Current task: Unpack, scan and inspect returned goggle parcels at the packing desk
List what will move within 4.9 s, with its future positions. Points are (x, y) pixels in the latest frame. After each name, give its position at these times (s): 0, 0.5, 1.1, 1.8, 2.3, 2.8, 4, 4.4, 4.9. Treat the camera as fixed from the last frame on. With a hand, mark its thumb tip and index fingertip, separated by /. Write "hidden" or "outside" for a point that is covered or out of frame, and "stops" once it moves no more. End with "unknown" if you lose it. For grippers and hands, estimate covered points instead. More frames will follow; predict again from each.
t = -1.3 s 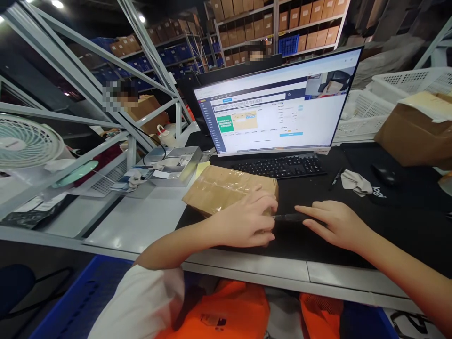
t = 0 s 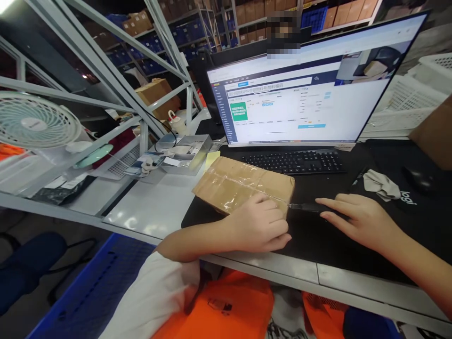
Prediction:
brown cardboard shipping box with white label: (243, 191) (243, 192) (244, 195) (187, 225) (217, 209) (221, 212) (225, 206) (225, 205) (230, 204)
black utility knife: (311, 207) (336, 186) (319, 191) (234, 182) (275, 203) (275, 182) (276, 190) (283, 180) (295, 161)
left hand: (290, 236)/(273, 233) (287, 238)/(270, 238) (286, 235)/(267, 235) (112, 216)/(121, 209) (173, 172)/(188, 169) (217, 206)/(214, 184) (250, 217)/(246, 195) (257, 220)/(250, 201) (192, 213)/(183, 190)
right hand: (322, 215)/(315, 203) (344, 189)/(338, 181) (333, 194)/(329, 182) (230, 177)/(233, 186) (271, 204)/(261, 208) (281, 188)/(276, 184) (280, 190)/(275, 187) unknown

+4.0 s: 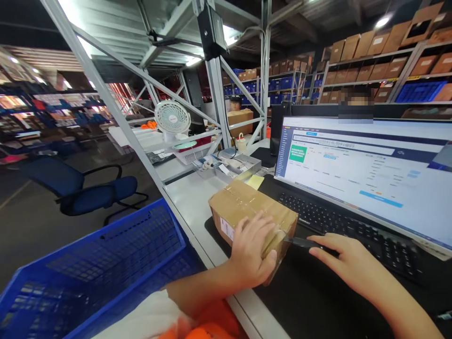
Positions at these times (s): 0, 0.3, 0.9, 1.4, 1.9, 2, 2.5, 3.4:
brown cardboard shipping box with white label: (253, 226) (253, 226) (255, 229) (248, 239) (238, 240) (242, 241) (226, 226) (251, 233)
black utility knife: (307, 244) (321, 237) (345, 225) (302, 224) (250, 230) (252, 230) (245, 225) (342, 303)
left hand: (270, 252)/(276, 228) (275, 259)/(277, 236) (224, 216)/(225, 194) (217, 242)/(218, 229) (224, 252)/(223, 240) (229, 254)/(228, 241) (213, 242)/(214, 239) (241, 212)/(257, 203)

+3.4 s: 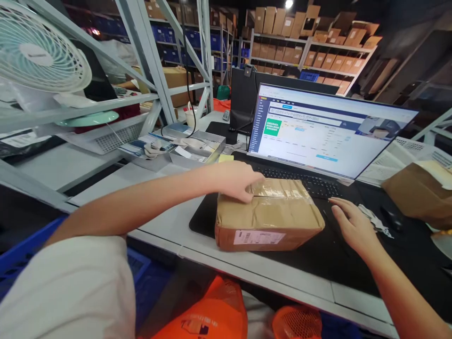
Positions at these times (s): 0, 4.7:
brown cardboard shipping box with white label: (268, 214) (305, 200)
left hand: (252, 198)/(261, 184) (263, 214)/(281, 176)
right hand: (333, 208)/(327, 202) (384, 244)/(374, 233)

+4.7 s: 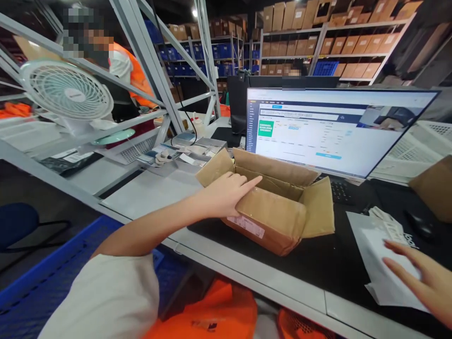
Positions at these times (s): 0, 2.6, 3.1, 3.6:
brown cardboard shipping box with white label: (268, 204) (257, 232) (265, 200) (258, 200)
translucent white pouch with barcode label: (387, 259) hidden (403, 270) (403, 270)
left hand: (244, 218)/(260, 180) (270, 195)/(279, 130) (226, 207)/(213, 175) (219, 183)/(213, 171)

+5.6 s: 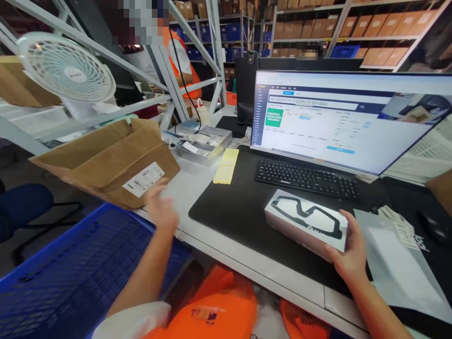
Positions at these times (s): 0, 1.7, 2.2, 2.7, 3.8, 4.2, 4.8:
translucent white pouch with barcode label: (399, 262) (399, 262) (399, 262) (399, 262) (383, 255) (407, 254) (295, 156)
silver product box with goggles picture: (306, 222) (298, 204) (300, 202) (295, 201) (273, 219) (280, 214) (283, 217)
left hand: (194, 191)/(196, 181) (264, 183)/(274, 197) (264, 183)/(271, 188) (265, 184)/(270, 181) (268, 193)/(267, 186) (276, 195)/(275, 180) (287, 126)/(286, 134)

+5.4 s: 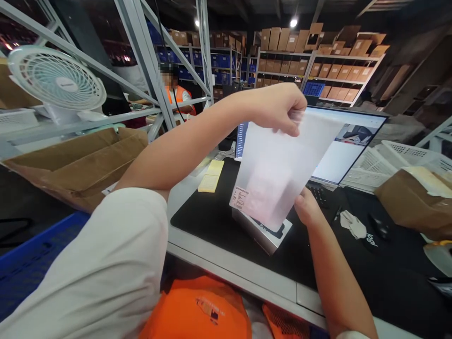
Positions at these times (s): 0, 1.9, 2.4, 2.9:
translucent white pouch with barcode label: (282, 169) (252, 150) (208, 121) (194, 121)
gray handheld barcode scanner: (444, 288) hidden (410, 261) hidden
left hand: (271, 82)/(280, 91) (249, 155)/(259, 155) (211, 133)/(221, 124) (202, 130)/(209, 121)

